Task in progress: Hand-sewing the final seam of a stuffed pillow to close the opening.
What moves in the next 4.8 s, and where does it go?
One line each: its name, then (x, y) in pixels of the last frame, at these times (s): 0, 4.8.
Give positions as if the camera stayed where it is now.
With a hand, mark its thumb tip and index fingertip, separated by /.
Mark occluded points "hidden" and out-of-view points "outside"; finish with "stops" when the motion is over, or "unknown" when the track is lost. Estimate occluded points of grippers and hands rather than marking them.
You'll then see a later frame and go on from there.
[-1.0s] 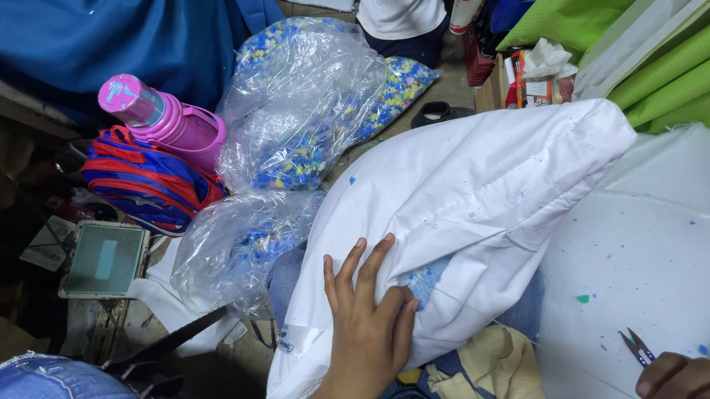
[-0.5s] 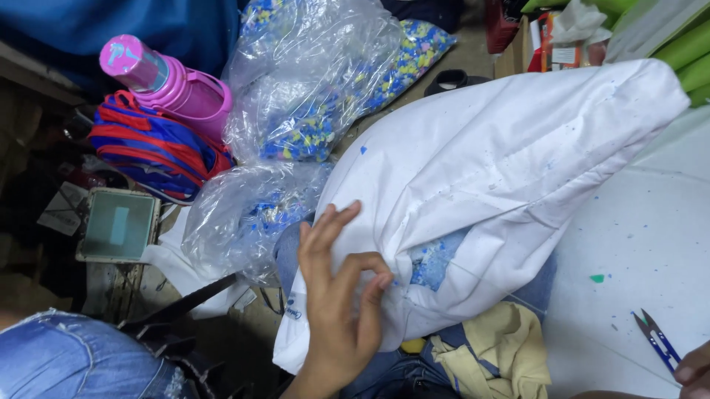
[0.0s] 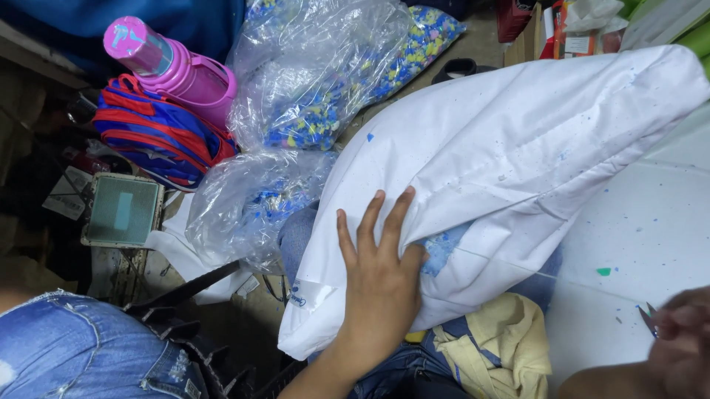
white stuffed pillow: (483, 191) (560, 98)
left hand: (422, 250)/(413, 268) (421, 206)/(446, 197)

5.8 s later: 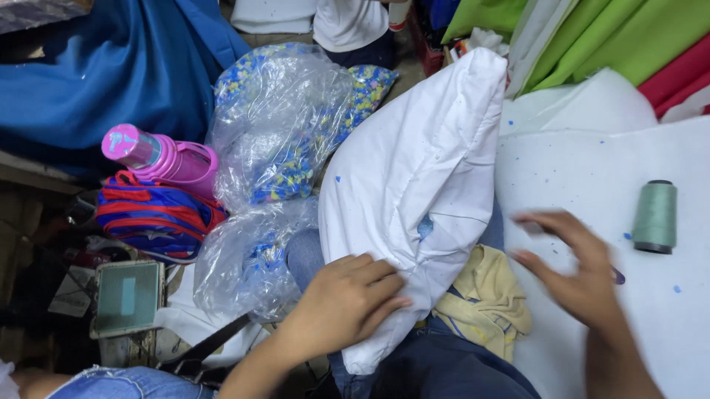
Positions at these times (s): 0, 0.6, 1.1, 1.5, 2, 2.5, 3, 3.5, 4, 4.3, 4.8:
white stuffed pillow: (408, 199) (405, 182) (415, 174) (415, 168) stops
left hand: (411, 302)/(399, 288) (388, 220)/(386, 226) (438, 245)/(411, 229) (430, 229)/(410, 239) (414, 231)/(409, 246) (415, 231)/(409, 246) (378, 224)/(393, 224) (384, 216)/(392, 225) (400, 220)/(400, 223) (397, 221)/(398, 229) (399, 225)/(398, 230)
right hand: (526, 267)/(537, 230) (542, 258)/(528, 260) unknown

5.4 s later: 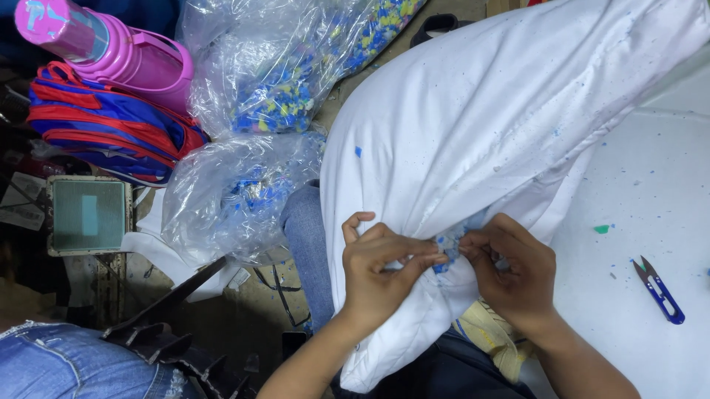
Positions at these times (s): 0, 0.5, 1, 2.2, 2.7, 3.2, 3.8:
white stuffed pillow: (477, 164) (476, 168) (464, 167) hidden hidden (465, 190) (456, 196)
sewing needle with thread: (451, 250) (463, 245) (442, 240) outside (448, 326) (522, 344) (597, 362)
left hand: (441, 254)/(436, 253) (447, 241)/(440, 231) (438, 247)/(433, 235) unknown
right hand: (467, 241)/(463, 244) (491, 244)/(482, 244) (457, 233)/(449, 240) outside (425, 398)/(395, 372) unknown

